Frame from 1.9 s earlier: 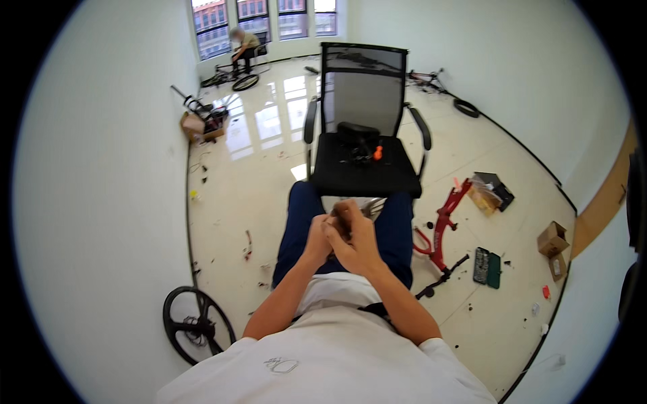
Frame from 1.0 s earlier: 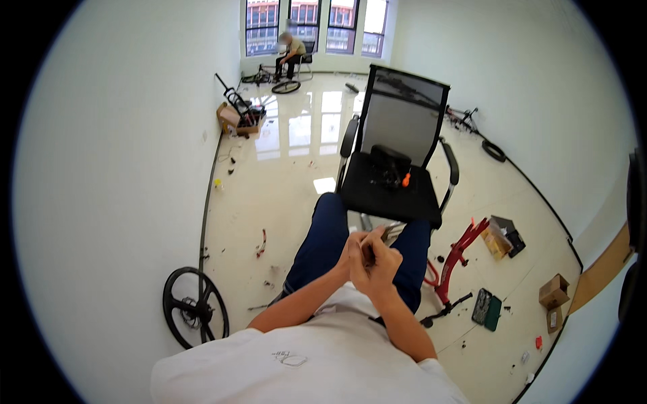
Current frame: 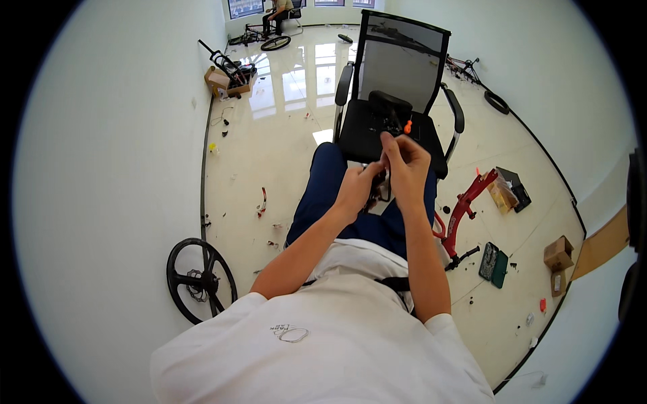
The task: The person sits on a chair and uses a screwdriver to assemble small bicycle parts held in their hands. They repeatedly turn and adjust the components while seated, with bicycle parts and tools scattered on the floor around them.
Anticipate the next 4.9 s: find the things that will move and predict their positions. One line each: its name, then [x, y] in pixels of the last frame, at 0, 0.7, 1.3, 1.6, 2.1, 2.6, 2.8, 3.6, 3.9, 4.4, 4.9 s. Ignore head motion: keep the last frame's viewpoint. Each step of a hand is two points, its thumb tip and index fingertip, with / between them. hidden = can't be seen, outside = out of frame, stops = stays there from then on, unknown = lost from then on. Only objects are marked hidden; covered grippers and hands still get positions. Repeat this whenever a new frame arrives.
black bicycle brake caliper: [376, 186] [366, 166] [359, 170] [364, 176] [362, 184] [372, 181] [370, 185] [389, 182] [389, 179] [394, 195] [378, 192]
black L-shaped hex key: [389, 183] [384, 176] [377, 167] [378, 176] [389, 150] [388, 149] [396, 154] [408, 166] [412, 158] [414, 172] [413, 163]
left hand: [376, 160]/[380, 183] [362, 156]/[362, 173] [351, 153]/[359, 175] [354, 157]/[361, 179] [356, 160]/[365, 181] [362, 164]/[372, 183] [362, 165]/[371, 188] [380, 176]/[378, 191] [379, 165]/[380, 186] [408, 187]/[394, 197] [377, 166]/[384, 183]
right hand: [387, 136]/[386, 155] [398, 143]/[372, 155] [385, 153]/[378, 155] [382, 160]/[378, 159] [391, 149]/[385, 149] [387, 153]/[383, 158] [395, 154]/[395, 165] [403, 162]/[402, 173] [407, 152]/[410, 167] [416, 161]/[416, 181] [408, 158]/[409, 171]

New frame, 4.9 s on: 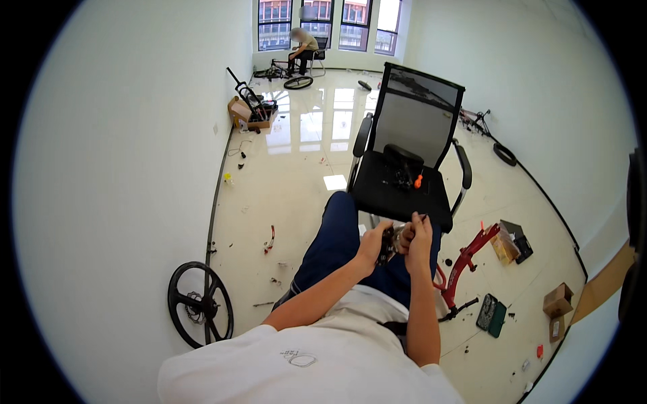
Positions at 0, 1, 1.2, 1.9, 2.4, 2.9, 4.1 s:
black bicycle brake caliper: [387, 243] [396, 244] [395, 245] [401, 239] [392, 242] [392, 248] [391, 254]
left hand: [388, 219]/[393, 235] [400, 222]/[403, 230] [397, 226]/[401, 237] [409, 240]/[409, 244] [399, 238]/[400, 242] [402, 241]/[401, 246] [398, 230]/[402, 250]
right hand: [417, 213]/[417, 226] [422, 215]/[429, 223] [421, 216]/[428, 224] [424, 219]/[429, 224] [414, 220]/[422, 227] [416, 222]/[426, 230] [410, 225]/[411, 235]

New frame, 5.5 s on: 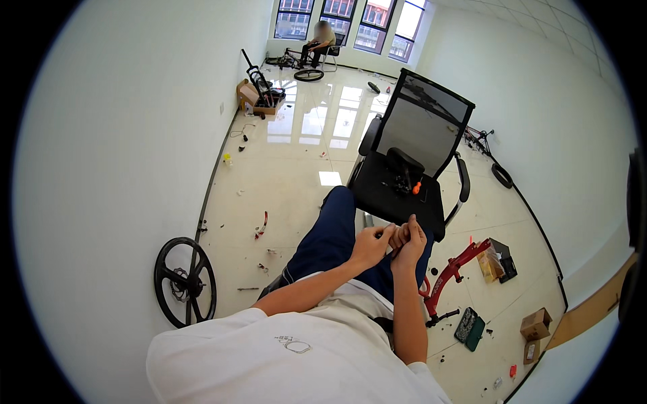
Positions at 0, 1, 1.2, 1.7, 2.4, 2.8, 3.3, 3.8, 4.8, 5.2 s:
black bicycle brake caliper: [386, 240] [378, 238] [384, 239] [369, 234] [370, 238] [376, 239] [372, 236] [366, 232] [378, 238] [381, 238]
black L-shaped hex key: hidden [405, 225] [411, 227] [396, 221] [395, 220] [394, 221] [394, 224] [393, 224] [416, 208] [417, 210]
left hand: [392, 225]/[387, 241] [390, 226]/[385, 235] [394, 232]/[388, 237] [381, 225]/[378, 232] [373, 219]/[377, 233] [377, 219]/[380, 231] [381, 228]/[380, 231] [380, 226]/[378, 234] [379, 219]/[383, 234] [384, 224]/[386, 235]
right hand: [414, 217]/[407, 237] [408, 224]/[386, 238] [413, 224]/[390, 238] [398, 223]/[382, 233] [391, 229]/[387, 234] [389, 230]/[385, 234] [389, 232]/[384, 239] [387, 233]/[385, 244] [422, 201]/[414, 222] [421, 203]/[414, 222]

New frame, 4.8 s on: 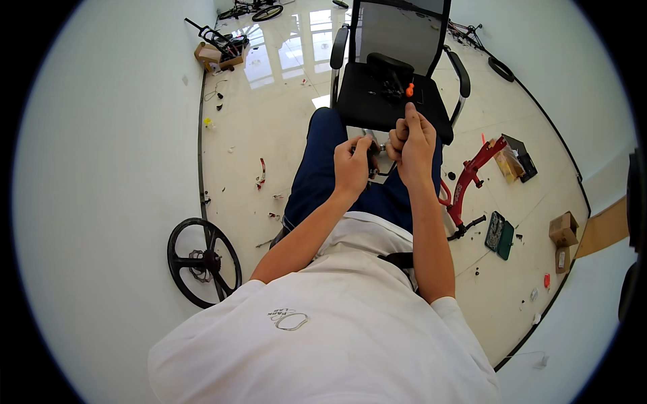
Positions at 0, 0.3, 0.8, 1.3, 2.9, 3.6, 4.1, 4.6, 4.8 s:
black bicycle brake caliper: [372, 159] [375, 158] [367, 154] [365, 156] hidden [366, 178] [366, 188] [369, 176] [372, 181]
black L-shaped hex key: [406, 114] [409, 116] [405, 113] hidden hidden [389, 171] [385, 175] [390, 161] [390, 164]
left hand: [367, 137]/[377, 152] [374, 141]/[381, 153] [377, 143]/[380, 153] [377, 142]/[378, 153] [353, 146]/[345, 155] [376, 150]/[378, 170] [381, 162]/[380, 177] [378, 153]/[377, 167] [386, 164]/[386, 178]
right hand: [412, 104]/[409, 131] [412, 107]/[409, 132] [410, 107]/[404, 131] [404, 108]/[399, 132] [361, 147]/[374, 169] [385, 161]/[396, 151] [383, 180]/[401, 172] [400, 166]/[419, 143] [394, 162]/[396, 152]

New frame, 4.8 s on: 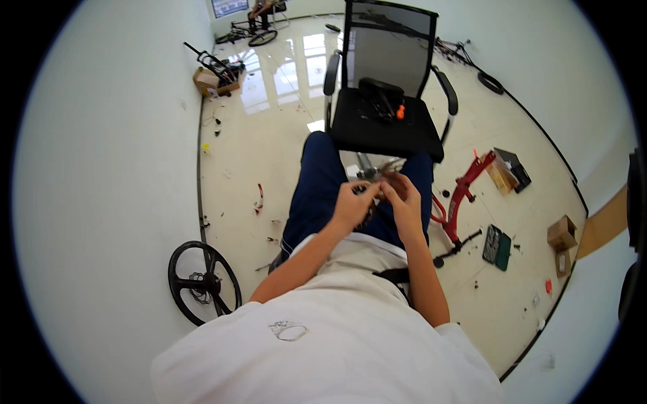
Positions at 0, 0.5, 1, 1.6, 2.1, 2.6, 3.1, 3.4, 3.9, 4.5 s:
black bicycle brake caliper: [366, 202] [369, 187] [366, 196] [361, 208] [350, 202] [345, 190] [352, 190] [353, 193] [355, 194] [359, 197]
black L-shaped hex key: [382, 186] [389, 177] [352, 186] [382, 196] [365, 206] [360, 195] [377, 194] [378, 185] [376, 190] [380, 170]
left hand: [378, 186]/[379, 199] [385, 181]/[385, 195] [389, 199]/[388, 209] [375, 180]/[372, 198] [354, 176]/[356, 191] [345, 161]/[351, 174] [349, 161]/[355, 174] [354, 161]/[359, 176] [357, 164]/[361, 180] [364, 165]/[367, 180]
right hand: [386, 183]/[388, 174] [396, 178]/[392, 168] [364, 201]/[348, 187] [377, 210]/[390, 185] [361, 206]/[365, 210] [366, 215]/[365, 210] [394, 189]/[395, 186] [399, 180]/[400, 178] [391, 186]/[393, 183] [394, 175]/[385, 172]

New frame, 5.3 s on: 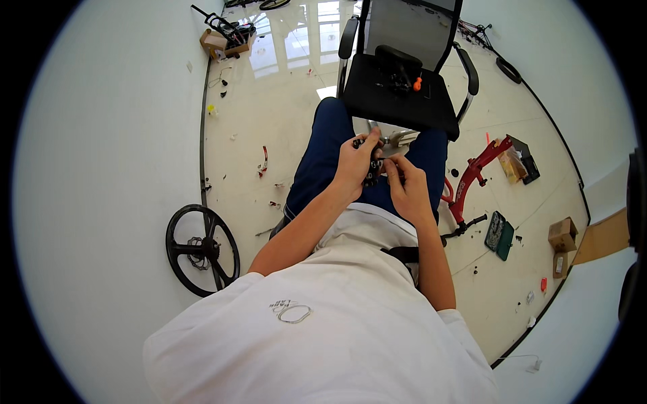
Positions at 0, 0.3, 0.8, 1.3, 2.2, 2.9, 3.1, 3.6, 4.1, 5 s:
black bicycle brake caliper: [373, 163] [374, 156] [360, 144] [362, 153] [357, 148] [376, 163] [373, 168] [359, 177] [352, 151] [391, 131]
black L-shaped hex key: [384, 159] [389, 161] [388, 162] [378, 160] [377, 162] [377, 200] [367, 188] [360, 175] [353, 161] [426, 154]
left hand: [377, 129]/[380, 147] [378, 124]/[381, 143] [377, 127]/[372, 135] [372, 134]/[373, 147] [377, 133]/[376, 143] [380, 137]/[381, 150] [384, 139]/[385, 152] [376, 142]/[383, 153] [349, 123]/[356, 134] [399, 115]/[401, 119]
right hand: [389, 163]/[387, 168] [393, 161]/[389, 173] [389, 162]/[385, 175] [380, 163]/[382, 168] [376, 161]/[378, 171] [382, 167]/[376, 179] [375, 176]/[385, 174] [364, 166]/[371, 165] [376, 153]/[373, 148] [433, 164]/[433, 183]

